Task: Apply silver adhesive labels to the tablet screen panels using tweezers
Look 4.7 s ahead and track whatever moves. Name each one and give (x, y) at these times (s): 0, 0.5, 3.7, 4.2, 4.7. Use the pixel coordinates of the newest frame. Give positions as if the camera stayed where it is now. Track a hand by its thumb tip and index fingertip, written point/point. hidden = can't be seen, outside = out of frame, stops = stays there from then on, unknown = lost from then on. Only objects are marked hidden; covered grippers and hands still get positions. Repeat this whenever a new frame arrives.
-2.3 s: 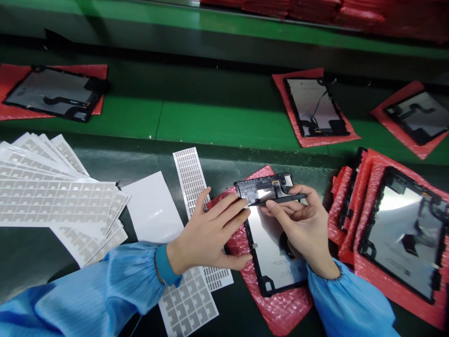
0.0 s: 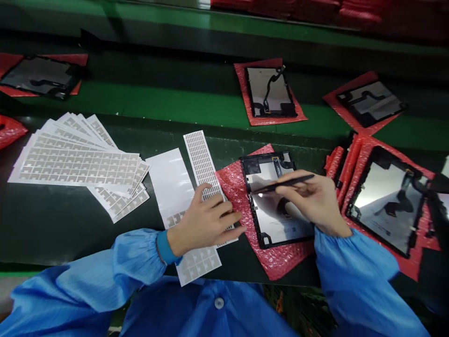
black tweezers: (284, 183) (278, 174) (308, 181) (298, 188) (285, 197)
tablet screen panel on red bubble sleeve: (270, 91) (270, 91) (208, 73) (294, 237) (269, 215)
left hand: (243, 228)/(238, 216) (252, 209)/(252, 194) (208, 77)/(201, 79) (292, 159)/(318, 143) (195, 214)/(190, 197)
right hand: (273, 192)/(276, 186) (269, 177)/(270, 172) (288, 179)/(279, 170) (300, 189)/(316, 170) (280, 172)/(261, 194)

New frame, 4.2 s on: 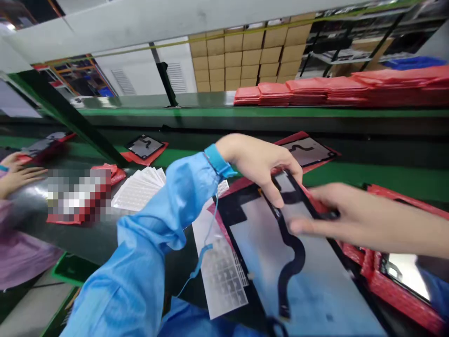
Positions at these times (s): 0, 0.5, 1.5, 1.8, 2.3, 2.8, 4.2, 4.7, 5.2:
black tweezers: (307, 228) (293, 232) (235, 241) (237, 240) (237, 238) (326, 212) (278, 222) stops
tablet screen panel on red bubble sleeve: (298, 262) (285, 252) stops
wide white sheet of silver labels: (219, 257) (214, 249) (217, 250) (216, 250) (214, 249) (210, 250) stops
left hand: (275, 198)/(291, 190) (220, 244)/(217, 229) (222, 250)/(221, 243) (221, 250)/(221, 243) (222, 254)/(219, 239) (245, 246)/(247, 242) (254, 246)/(256, 243) (254, 246)/(256, 242) (260, 261)/(261, 235)
right hand: (285, 216)/(302, 208) (284, 210)/(276, 231) (226, 245)/(226, 239) (228, 245)/(227, 239) (226, 240)/(228, 239) (301, 212)/(320, 204) (271, 225)/(283, 213) stops

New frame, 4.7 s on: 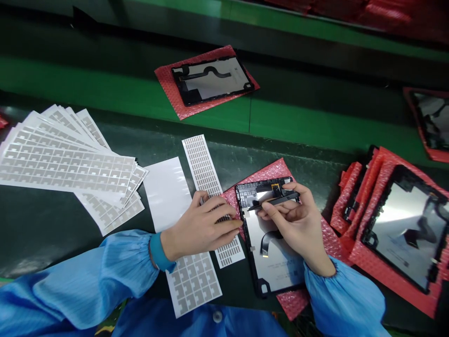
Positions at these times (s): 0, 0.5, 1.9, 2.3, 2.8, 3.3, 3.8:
black tweezers: (275, 201) (276, 201) (268, 259) (267, 259) (266, 258) (278, 203) (275, 205)
left hand: (239, 229)/(241, 223) (245, 248)/(249, 214) (231, 259)/(227, 249) (233, 260)/(227, 250) (233, 262)/(227, 249) (248, 247)/(248, 233) (247, 244)/(247, 231)
right hand: (265, 204)/(282, 188) (263, 205)/(282, 190) (251, 263)/(251, 255) (252, 262)/(252, 255) (251, 262)/(251, 255) (271, 211)/(273, 204) (263, 211)/(266, 205)

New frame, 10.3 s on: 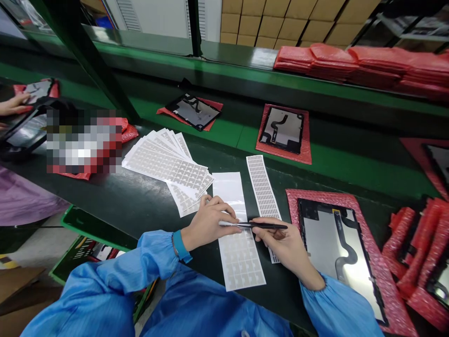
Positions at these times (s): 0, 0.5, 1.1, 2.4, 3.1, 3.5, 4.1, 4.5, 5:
black tweezers: (264, 226) (263, 227) (261, 227) (345, 226) (344, 226) (344, 225) (344, 225) (343, 225) (350, 225)
wide white sheet of silver labels: (237, 229) (237, 229) (239, 231) (246, 226) stops
left hand: (242, 233)/(239, 226) (242, 232)/(238, 224) (243, 235)/(239, 221) (300, 244)/(308, 239) (299, 243)/(307, 239) (296, 241)/(306, 234) (297, 242)/(306, 228) (301, 263)/(309, 226) (309, 261)/(310, 225)
right hand: (252, 229)/(249, 221) (253, 229)/(251, 223) (252, 230)/(250, 223) (336, 223)/(356, 221) (333, 223)/(352, 220) (334, 222)/(353, 220) (333, 222)/(352, 220) (331, 222)/(351, 218) (348, 221)/(355, 211)

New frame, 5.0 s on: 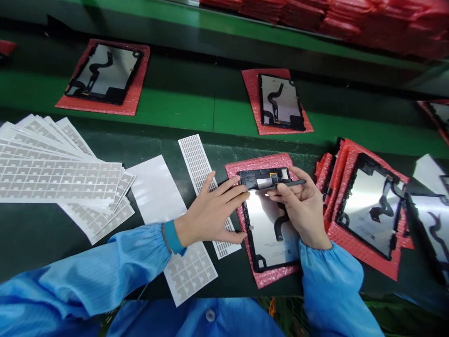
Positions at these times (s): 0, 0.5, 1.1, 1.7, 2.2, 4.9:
black tweezers: (282, 185) (261, 248) (257, 248) (256, 246) (277, 189) hidden
narrow sheet of small silver labels: (208, 196) (208, 196) (205, 195) (203, 195) hidden (200, 200)
left hand: (249, 234)/(250, 195) (230, 254)/(228, 240) (230, 253)/(223, 245) (229, 252)/(224, 245) (245, 238)/(243, 220) (213, 184)/(209, 162)
right hand: (279, 183)/(287, 168) (249, 258)/(249, 248) (244, 253)/(244, 245) (243, 252)/(243, 245) (269, 196)/(271, 191) unknown

